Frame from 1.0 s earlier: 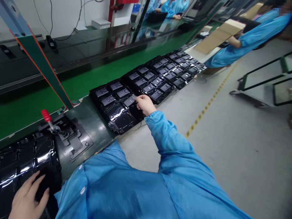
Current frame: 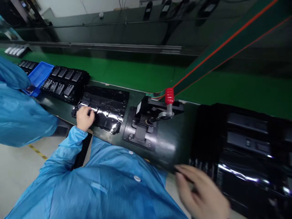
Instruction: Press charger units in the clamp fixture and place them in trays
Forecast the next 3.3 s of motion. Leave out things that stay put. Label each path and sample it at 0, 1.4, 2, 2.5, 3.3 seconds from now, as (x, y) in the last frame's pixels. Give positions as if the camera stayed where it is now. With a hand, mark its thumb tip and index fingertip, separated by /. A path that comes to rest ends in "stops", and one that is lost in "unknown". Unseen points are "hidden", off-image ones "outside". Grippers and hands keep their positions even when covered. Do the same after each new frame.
black charger unit: (89, 113) (92, 112) (139, 137) (142, 136) (144, 135)
left hand: (93, 112)/(93, 110) (92, 110)/(90, 112) (139, 133)/(132, 133) (141, 130)/(133, 134) (138, 132)/(132, 134)

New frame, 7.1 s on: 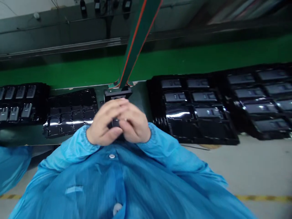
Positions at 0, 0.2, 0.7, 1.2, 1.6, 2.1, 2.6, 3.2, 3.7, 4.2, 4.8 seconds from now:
black charger unit: (115, 123) (115, 123) (115, 123) (118, 125) (117, 126) (126, 136) (131, 141) (133, 144) (131, 145) (129, 143) (129, 142)
red-handled clamp lever: hidden (124, 80) (119, 83) stops
left hand: (121, 129)/(128, 111) (90, 114)/(93, 111) (59, 140)/(60, 145) (112, 125)/(111, 123) (114, 121)/(111, 117) (120, 133)/(115, 124) (122, 137)/(118, 126) (123, 140)/(118, 129) (121, 140)/(116, 130) (119, 138)/(116, 130) (119, 135)/(116, 130)

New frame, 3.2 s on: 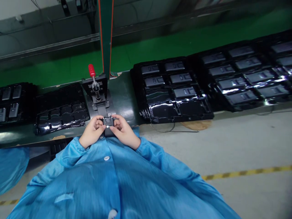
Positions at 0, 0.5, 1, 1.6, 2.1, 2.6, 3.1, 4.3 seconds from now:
black charger unit: (108, 124) (107, 126) (106, 124) (102, 121) (96, 119) (96, 122) (96, 127) hidden
left hand: (107, 126)/(103, 118) (106, 127)/(102, 119) (104, 126)/(102, 119) (103, 122)/(101, 118) (100, 124)/(99, 118) (100, 127)/(99, 122) (100, 130)/(100, 126) (82, 131)/(68, 109)
right hand: (110, 128)/(111, 116) (109, 129)/(110, 117) (108, 128)/(108, 117) (108, 124)/(108, 115) (105, 127)/(106, 116) (104, 131)/(104, 120) (104, 133)/(104, 123) (91, 132)/(94, 101)

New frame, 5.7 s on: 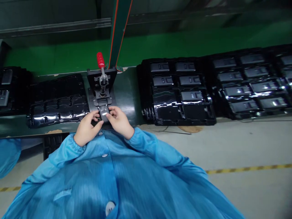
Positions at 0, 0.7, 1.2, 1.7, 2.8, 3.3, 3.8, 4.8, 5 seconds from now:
black charger unit: (104, 113) (104, 110) (104, 108) (104, 107) (102, 105) (102, 105) (102, 105) hidden hidden
left hand: (102, 121)/(98, 110) (103, 115)/(102, 106) (102, 115)/(103, 107) (99, 116)/(102, 110) (89, 99)/(92, 93) (85, 46)/(88, 36) (99, 58)/(110, 49) (118, 116)/(113, 108) (111, 120)/(110, 113)
right hand: (106, 114)/(107, 109) (105, 108)/(109, 108) (109, 102)/(111, 103) (88, 54)/(92, 47) (98, 83)/(104, 90) (86, 34)/(102, 75) (84, 47)/(98, 78) (93, 113)/(91, 109) (94, 118)/(92, 113)

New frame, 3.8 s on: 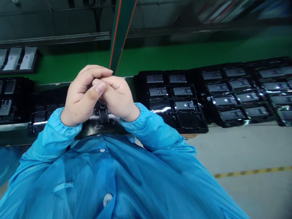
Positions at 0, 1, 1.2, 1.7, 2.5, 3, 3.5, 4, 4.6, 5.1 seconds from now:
black charger unit: (104, 116) hidden hidden hidden (104, 116) (104, 116) (104, 122) (111, 130) (139, 135) (176, 116)
red-handled clamp lever: hidden hidden hidden hidden (102, 71) (102, 77) stops
left hand: (105, 87)/(113, 76) (119, 132)/(115, 122) (113, 134)/(111, 126) (110, 133)/(109, 125) (101, 122)/(101, 119) (103, 115)/(100, 111) (104, 121)/(100, 116) (110, 129)/(106, 122) (141, 134)/(136, 124) (141, 146)/(140, 141)
right hand: (92, 78)/(101, 96) (95, 126)/(93, 120) (95, 130)/(94, 124) (94, 132)/(93, 124) (95, 73)/(96, 69) (121, 104)/(120, 103) (113, 122)/(113, 120) (114, 124)/(114, 122) (150, 137)/(146, 134) (188, 117)/(189, 111)

